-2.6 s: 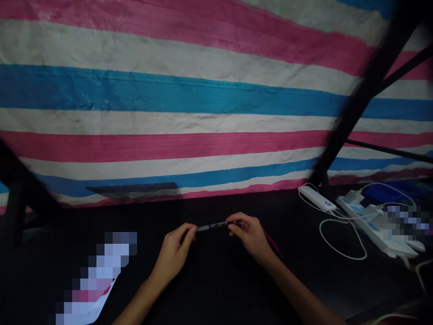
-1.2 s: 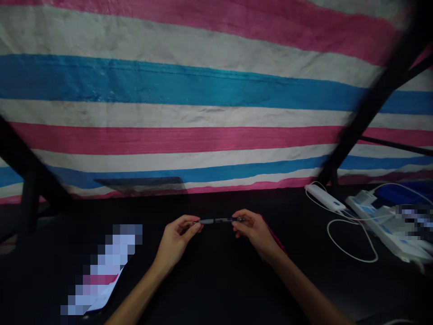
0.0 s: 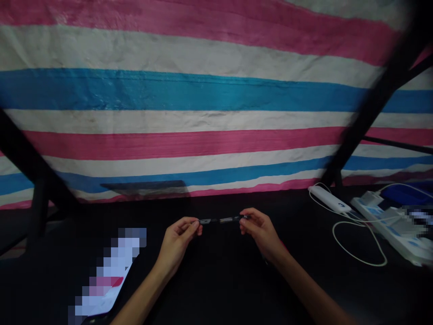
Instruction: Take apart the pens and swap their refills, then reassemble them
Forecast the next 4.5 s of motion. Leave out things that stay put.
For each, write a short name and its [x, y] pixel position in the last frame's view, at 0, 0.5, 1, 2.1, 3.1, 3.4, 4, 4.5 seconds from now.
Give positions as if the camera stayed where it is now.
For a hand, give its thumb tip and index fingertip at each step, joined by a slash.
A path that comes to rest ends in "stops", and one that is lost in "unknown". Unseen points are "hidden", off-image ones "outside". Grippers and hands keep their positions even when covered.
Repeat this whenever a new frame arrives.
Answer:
right hand: [242, 220]/[241, 215] [252, 209]/[251, 205] [251, 210]/[250, 206] [239, 220]/[240, 236] [236, 227]/[232, 230] [235, 229]/[232, 227] [234, 231]/[233, 225] [233, 233]/[231, 226]

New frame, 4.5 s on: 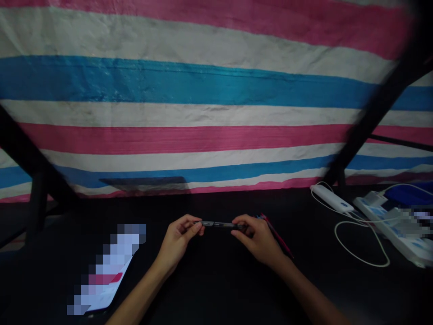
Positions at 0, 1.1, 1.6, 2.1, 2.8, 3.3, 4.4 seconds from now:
black pen with grey grip: [219, 224] [216, 246] [214, 245] [213, 245] [243, 220] [239, 216] [242, 224]
left hand: [203, 224]/[204, 223] [210, 235]/[203, 245] [209, 237]/[202, 244] [209, 236]/[204, 244] [217, 242]/[219, 244] [208, 234]/[210, 239] [208, 233]/[208, 240]
right hand: [233, 231]/[232, 224] [224, 237]/[236, 261] [223, 249]/[230, 256] [222, 244]/[234, 263] [253, 196]/[247, 197] [246, 184]/[247, 201] [244, 191]/[247, 205]

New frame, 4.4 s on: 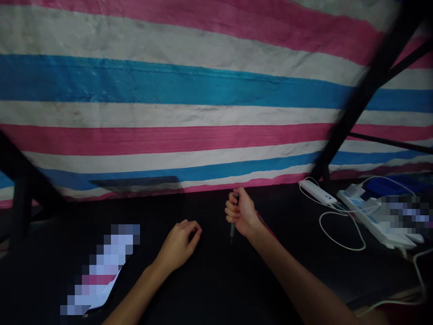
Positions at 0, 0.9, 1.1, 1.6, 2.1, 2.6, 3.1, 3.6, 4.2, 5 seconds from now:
black pen with grey grip: [233, 219] [237, 229] [246, 233] [244, 234] [238, 232] [239, 226] stops
bunch of red, blue and black pens: [260, 223] [260, 223] [259, 232] [259, 228] [246, 227] [246, 223] stops
right hand: [235, 188]/[238, 201] [232, 222]/[235, 218] [239, 222]/[243, 214] [247, 224]/[256, 208] [233, 231]/[240, 212] [237, 221]/[241, 207] [237, 229]/[245, 209] [238, 227]/[247, 208] [236, 228]/[244, 208] [240, 230]/[248, 212]

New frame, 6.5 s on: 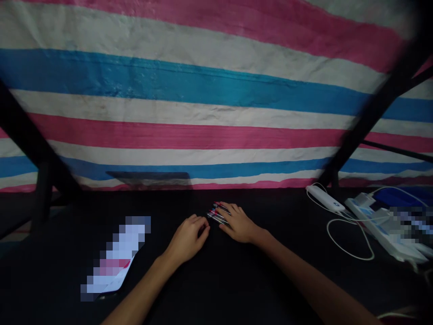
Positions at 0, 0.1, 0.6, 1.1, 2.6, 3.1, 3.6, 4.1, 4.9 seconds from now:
left hand: [208, 228]/[209, 233] [206, 225]/[207, 228] [201, 220]/[200, 221] [184, 210]/[178, 221] [213, 231]/[216, 231] [214, 220]/[215, 210] [219, 227]/[218, 220] [211, 220]/[210, 214] [211, 225]/[211, 220]
right hand: [222, 226]/[216, 210] [217, 226]/[208, 210] [239, 205]/[237, 208] [269, 208]/[275, 216] [243, 221]/[250, 229] [237, 227]/[242, 234] [233, 229]/[231, 233] [244, 220]/[241, 217] [244, 219]/[242, 219]

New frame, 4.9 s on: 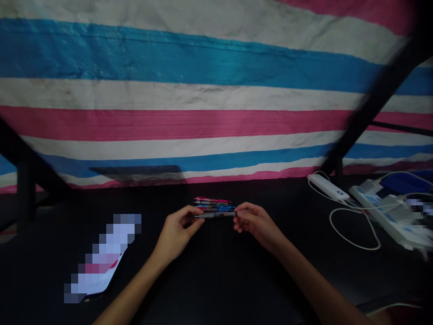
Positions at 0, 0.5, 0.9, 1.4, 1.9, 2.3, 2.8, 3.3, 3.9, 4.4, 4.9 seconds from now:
black pen with grey grip: [216, 215] [215, 232] [213, 230] [210, 233] [208, 232] [209, 232] [214, 215] [217, 216] stops
left hand: [203, 220]/[204, 215] [201, 229]/[205, 229] [209, 226]/[205, 228] [205, 222]/[199, 233] [204, 222]/[197, 232] [205, 227]/[200, 238] [201, 219]/[203, 212] [203, 218]/[201, 219] [202, 216]/[200, 216] [204, 220]/[201, 218] [205, 221]/[202, 219]
right hand: [238, 213]/[237, 213] [227, 229]/[224, 256] [228, 230]/[232, 244] [223, 232]/[230, 246] [220, 234]/[225, 247] [226, 236]/[218, 232] [231, 221]/[227, 214] [236, 215]/[233, 216] [234, 220]/[234, 216] [236, 213]/[234, 212] [236, 213]/[234, 219]

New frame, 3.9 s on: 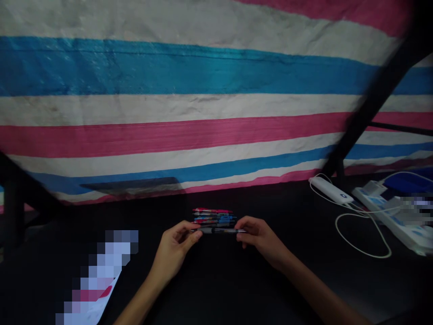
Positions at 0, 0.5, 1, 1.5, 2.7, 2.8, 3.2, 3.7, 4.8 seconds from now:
left hand: [202, 232]/[200, 230] [205, 236]/[201, 233] [205, 237]/[202, 234] [206, 238]/[204, 234] [194, 229]/[192, 224] [196, 230]/[193, 226] [206, 238]/[204, 234] stops
right hand: [236, 234]/[236, 229] [238, 226]/[235, 224] [238, 226]/[236, 232] [238, 229]/[236, 219] [249, 220]/[254, 203] [248, 221]/[253, 204] [239, 231]/[241, 216] [241, 220]/[235, 229] [238, 228]/[237, 240]

